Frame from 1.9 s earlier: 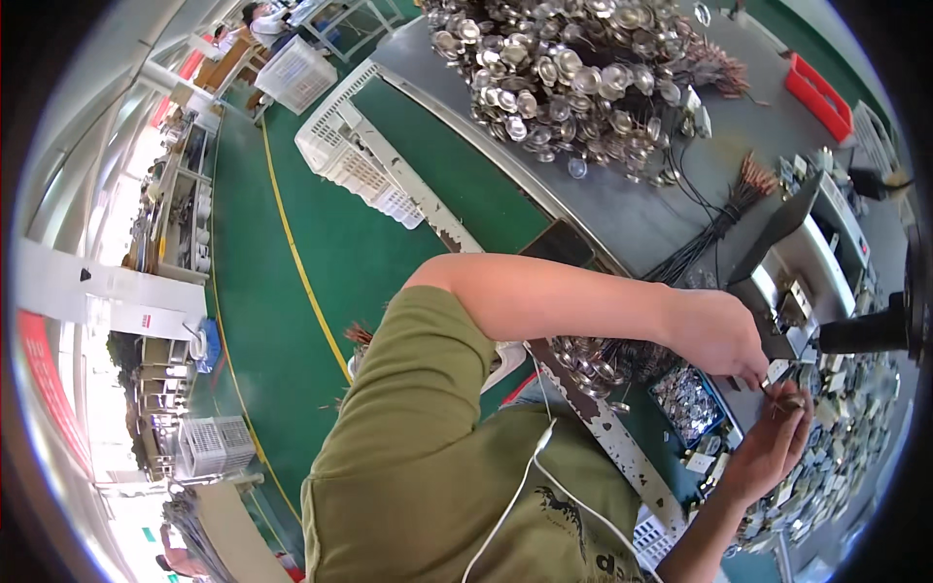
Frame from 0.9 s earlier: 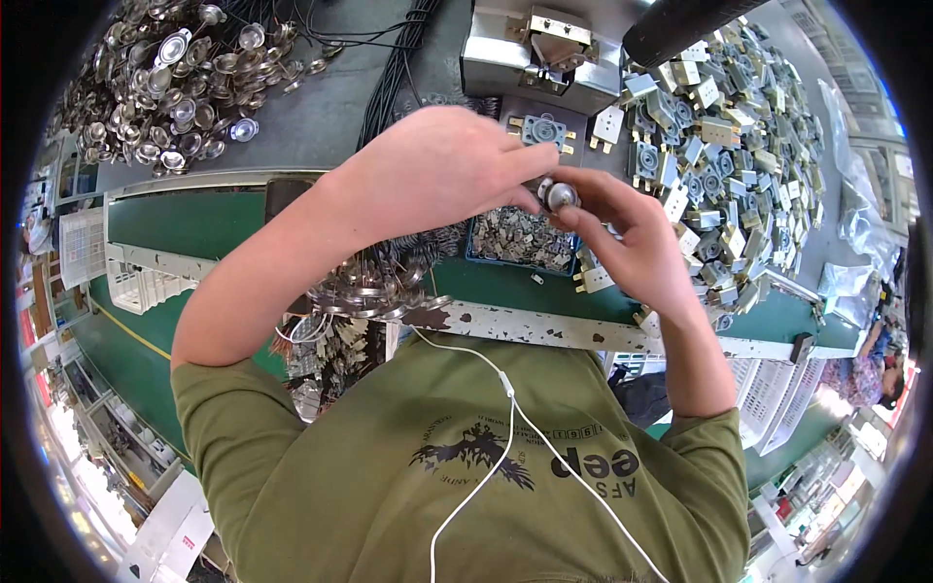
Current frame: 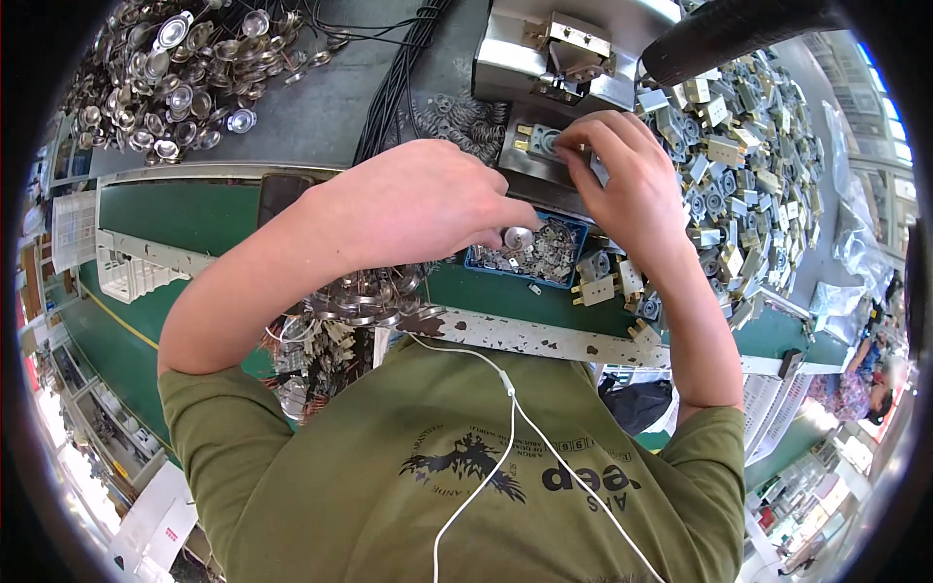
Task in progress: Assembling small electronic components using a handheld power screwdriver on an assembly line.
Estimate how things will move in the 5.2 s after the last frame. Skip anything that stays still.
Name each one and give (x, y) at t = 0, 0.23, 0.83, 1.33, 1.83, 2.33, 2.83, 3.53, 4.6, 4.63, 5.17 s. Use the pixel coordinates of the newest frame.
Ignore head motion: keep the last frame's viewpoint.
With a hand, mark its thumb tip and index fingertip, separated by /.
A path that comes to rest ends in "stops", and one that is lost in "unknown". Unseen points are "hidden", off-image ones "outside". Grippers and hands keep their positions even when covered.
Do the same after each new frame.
black electric screwdriver: (736, 29) (736, 29) (759, 52) (780, 54) (770, 39) (755, 18) (757, 65) (734, 85) (751, 133) (763, 138) (774, 58)
metal sensor disc with black lead: (518, 238) (558, 186) (557, 143) stops
thermostat switch body with brass terminals: (542, 140) (638, 135) (559, 150) (560, 152) (562, 153) (562, 154) (565, 154) (561, 150) (549, 144) stops
left hand: (486, 242)/(519, 223) (517, 201)/(560, 165) (527, 159)/(542, 129) (532, 156)/(534, 130) (532, 160)/(541, 134) (531, 154)/(532, 136) (528, 152)/(544, 136) (529, 153)/(543, 126) (526, 247)/(524, 245) (526, 246)/(522, 245) (535, 263)/(544, 249)
right hand: (570, 155)/(569, 141) (622, 150)/(638, 122) unknown

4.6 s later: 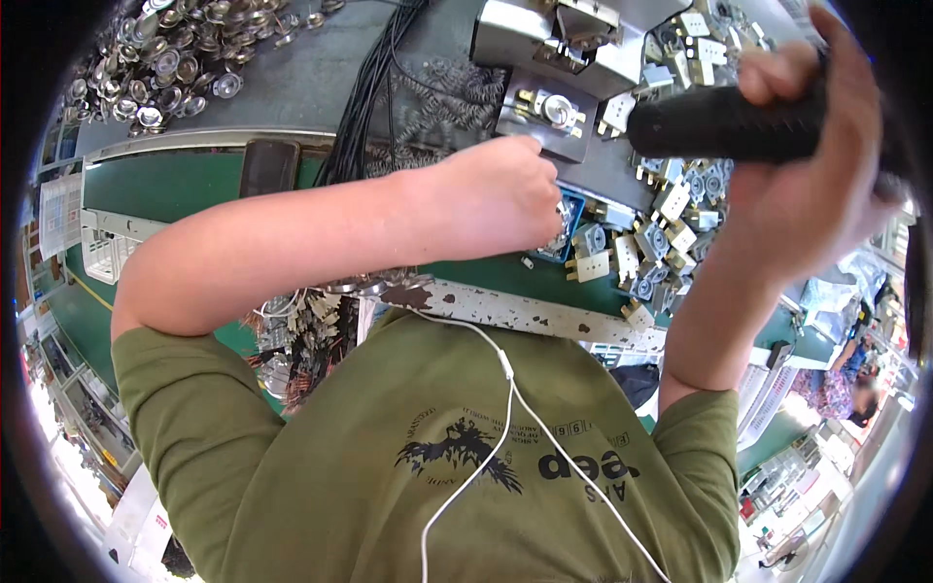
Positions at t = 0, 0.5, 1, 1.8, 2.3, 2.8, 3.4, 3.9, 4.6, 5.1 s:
black electric screwdriver: (773, 124) (785, 50) outside (751, 69) (661, 8) (684, 10) (736, 80) (584, 12) stops
metal sensor disc with black lead: (555, 108) (555, 108) (555, 108) (547, 116) (544, 117) (548, 116) (568, 142) hidden hidden hidden
thermostat switch body with brass terminals: (550, 112) (550, 112) (550, 112) (554, 122) (555, 124) (556, 123) (571, 150) (460, 36) outside outside
left hand: (520, 219)/(515, 218) (529, 237)/(539, 222) (530, 216)/(548, 205) (520, 128)/(518, 114) (512, 127)/(511, 116) (523, 125)/(511, 100) (546, 142)/(574, 119) unknown

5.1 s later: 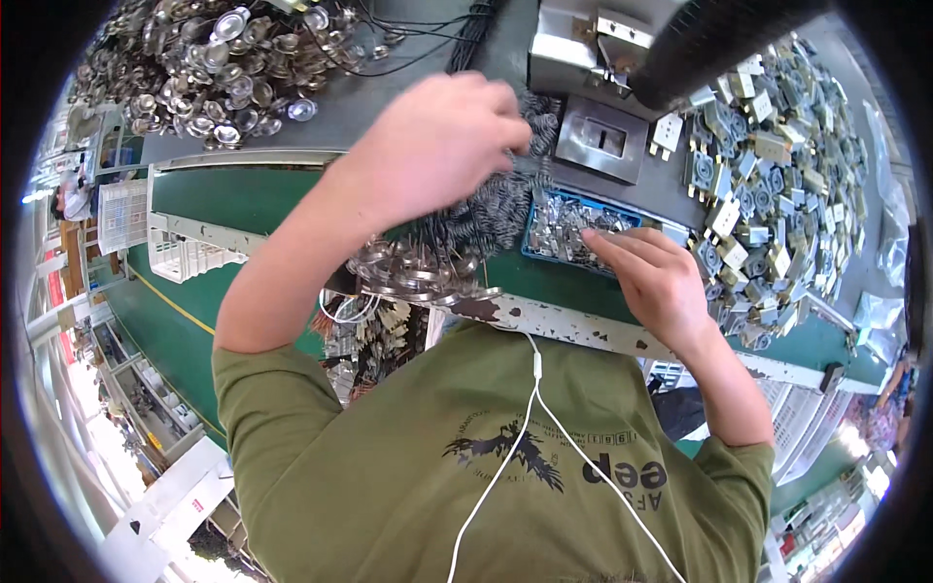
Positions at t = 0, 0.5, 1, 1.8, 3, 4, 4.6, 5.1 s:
thermostat switch body with brass terminals: hidden (719, 218) (721, 182) (663, 145) (610, 139) stops
metal sensor disc with black lead: hidden hidden hidden hidden hidden (656, 223) (651, 253) (692, 205)
small coil spring: hidden hidden hidden (513, 55) (387, 72) hidden hidden hidden
left hand: (500, 162)/(507, 144) (548, 217)/(552, 214) (555, 211)/(563, 201) (523, 74)/(538, 46) (417, 81)/(431, 57) (590, 127)/(600, 105) (600, 142)/(601, 130) (593, 185)/(590, 159)
right hand: (618, 263)/(590, 235) (729, 228)/(725, 201) (719, 201)/(722, 154) (667, 176)/(652, 134) (434, 145)/(460, 160) (643, 223)/(629, 190) (620, 273)/(633, 201) (667, 220)/(670, 176)

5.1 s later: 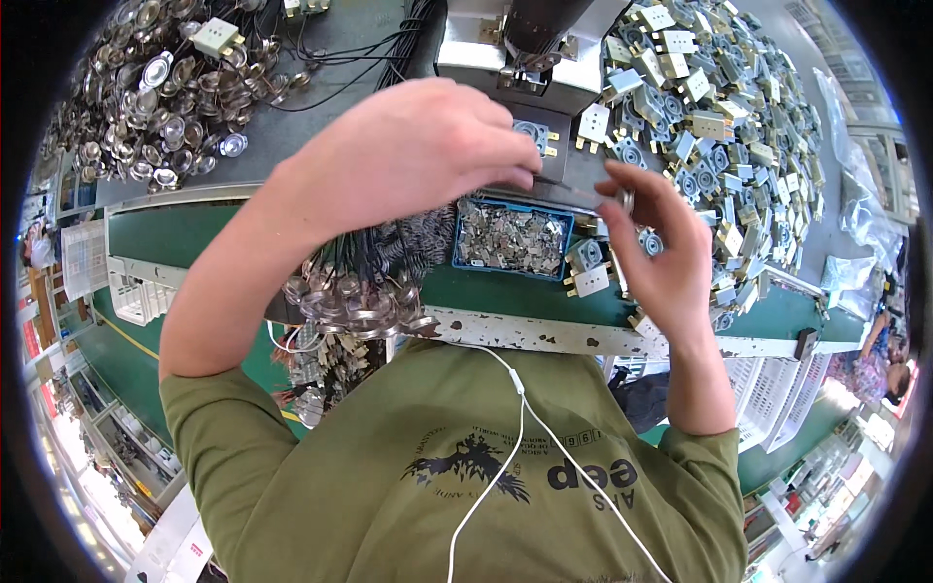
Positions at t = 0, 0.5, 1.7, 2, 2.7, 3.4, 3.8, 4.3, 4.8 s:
black electric screwdriver: (547, 22) (547, 22) (547, 22) (565, 14) (726, 11) outside outside (726, 44) (708, 47)
metal sensor disc with black lead: (625, 197) (604, 134) (537, 219) (537, 135) stops
left hand: (513, 190)/(509, 163) (501, 157)/(512, 144) (497, 215)/(517, 189) (516, 154)/(530, 119) (511, 155)/(526, 129) (512, 153)/(522, 132) (513, 155)/(528, 132) stops
right hand: (602, 215)/(601, 169) (621, 129)/(587, 109) (646, 144)/(670, 80) outside unknown

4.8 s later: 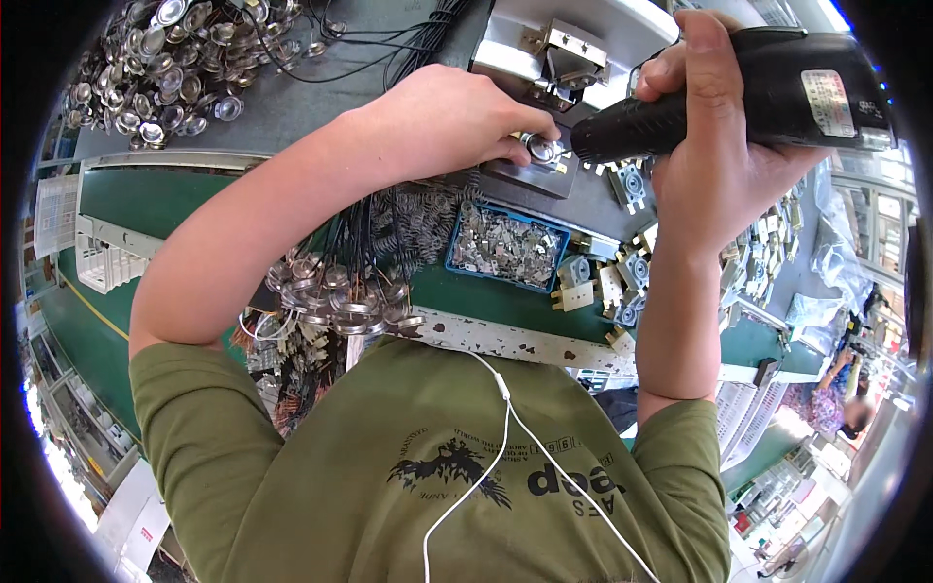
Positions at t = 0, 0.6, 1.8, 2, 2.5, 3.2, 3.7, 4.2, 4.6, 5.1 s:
black electric screwdriver: (736, 99) (712, 105) (768, 71) (751, 48) (759, 72) (709, 61) (655, 30) (686, 37) (645, 28) (768, 73)
thermostat switch body with brass terminals: (547, 154) (546, 154) (542, 148) (542, 148) (542, 148) (548, 157) (545, 152) (548, 156) (543, 151) (538, 179)
metal sensor disc with black lead: (542, 147) (542, 145) (544, 147) (544, 147) (544, 147) (535, 152) (536, 147) (542, 150) (535, 148) (532, 170)
left hand: (521, 164)/(539, 138) (526, 158)/(550, 132) (513, 260)/(517, 252) (511, 259)/(520, 250) (516, 152)/(507, 143) (502, 160)/(502, 149) (513, 148)/(501, 132) (514, 159)/(505, 132) (506, 157)/(496, 130) (502, 191)/(530, 169)
right hand: (694, 23)/(711, 26) (641, 29)/(668, 21) outside/(818, 29) outside outside outside outside (544, 1)/outside outside (746, 14)/(770, 8)

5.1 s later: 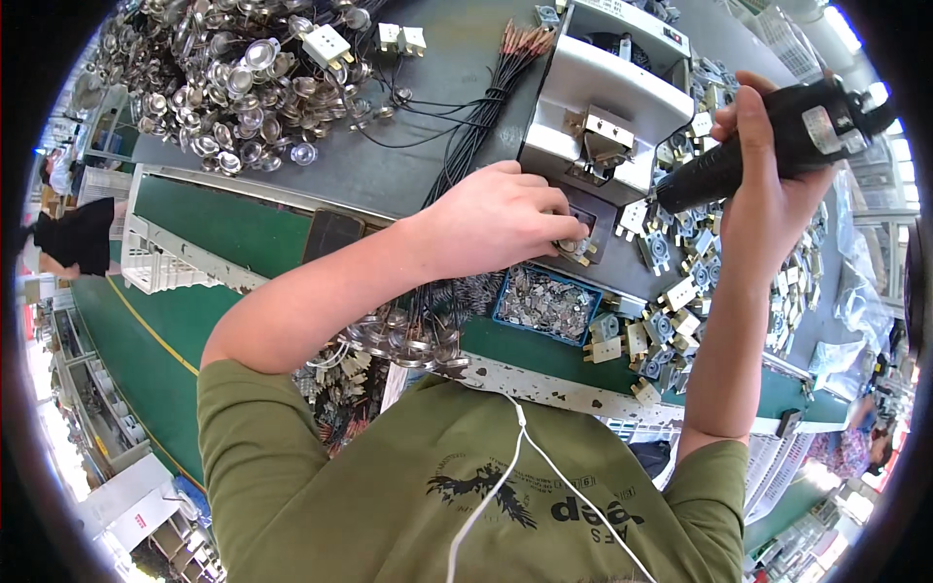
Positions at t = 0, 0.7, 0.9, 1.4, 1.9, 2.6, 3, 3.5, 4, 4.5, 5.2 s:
black electric screwdriver: (773, 138) (718, 126) stops
thermostat switch body with brass terminals: hidden hidden (706, 246) (698, 214) (602, 224) (579, 211) (581, 219) stops
metal sensor disc with black lead: hidden hidden hidden hidden hidden hidden hidden (558, 368) (632, 313) (599, 329) (599, 332)
left hand: (547, 256)/(571, 237) (450, 76)/(461, 71) (468, 63)/(478, 52) (487, 91)/(490, 75) (473, 95)/(480, 74) (433, 212)/(443, 187) (417, 212)/(423, 194) (421, 209)/(423, 181) (571, 216)/(578, 199) (566, 219)/(576, 211) (577, 228)/(578, 214)
right hand: (744, 95)/(767, 80) (818, 237)/(862, 226) (698, 245)/(709, 215) (695, 236)/(713, 200) (604, 259)/(592, 215) (589, 227)/(583, 207) (447, 311)/(432, 297) (507, 313)/(499, 306) (624, 307)/(618, 284) (576, 323)/(577, 292) (573, 327)/(577, 292)

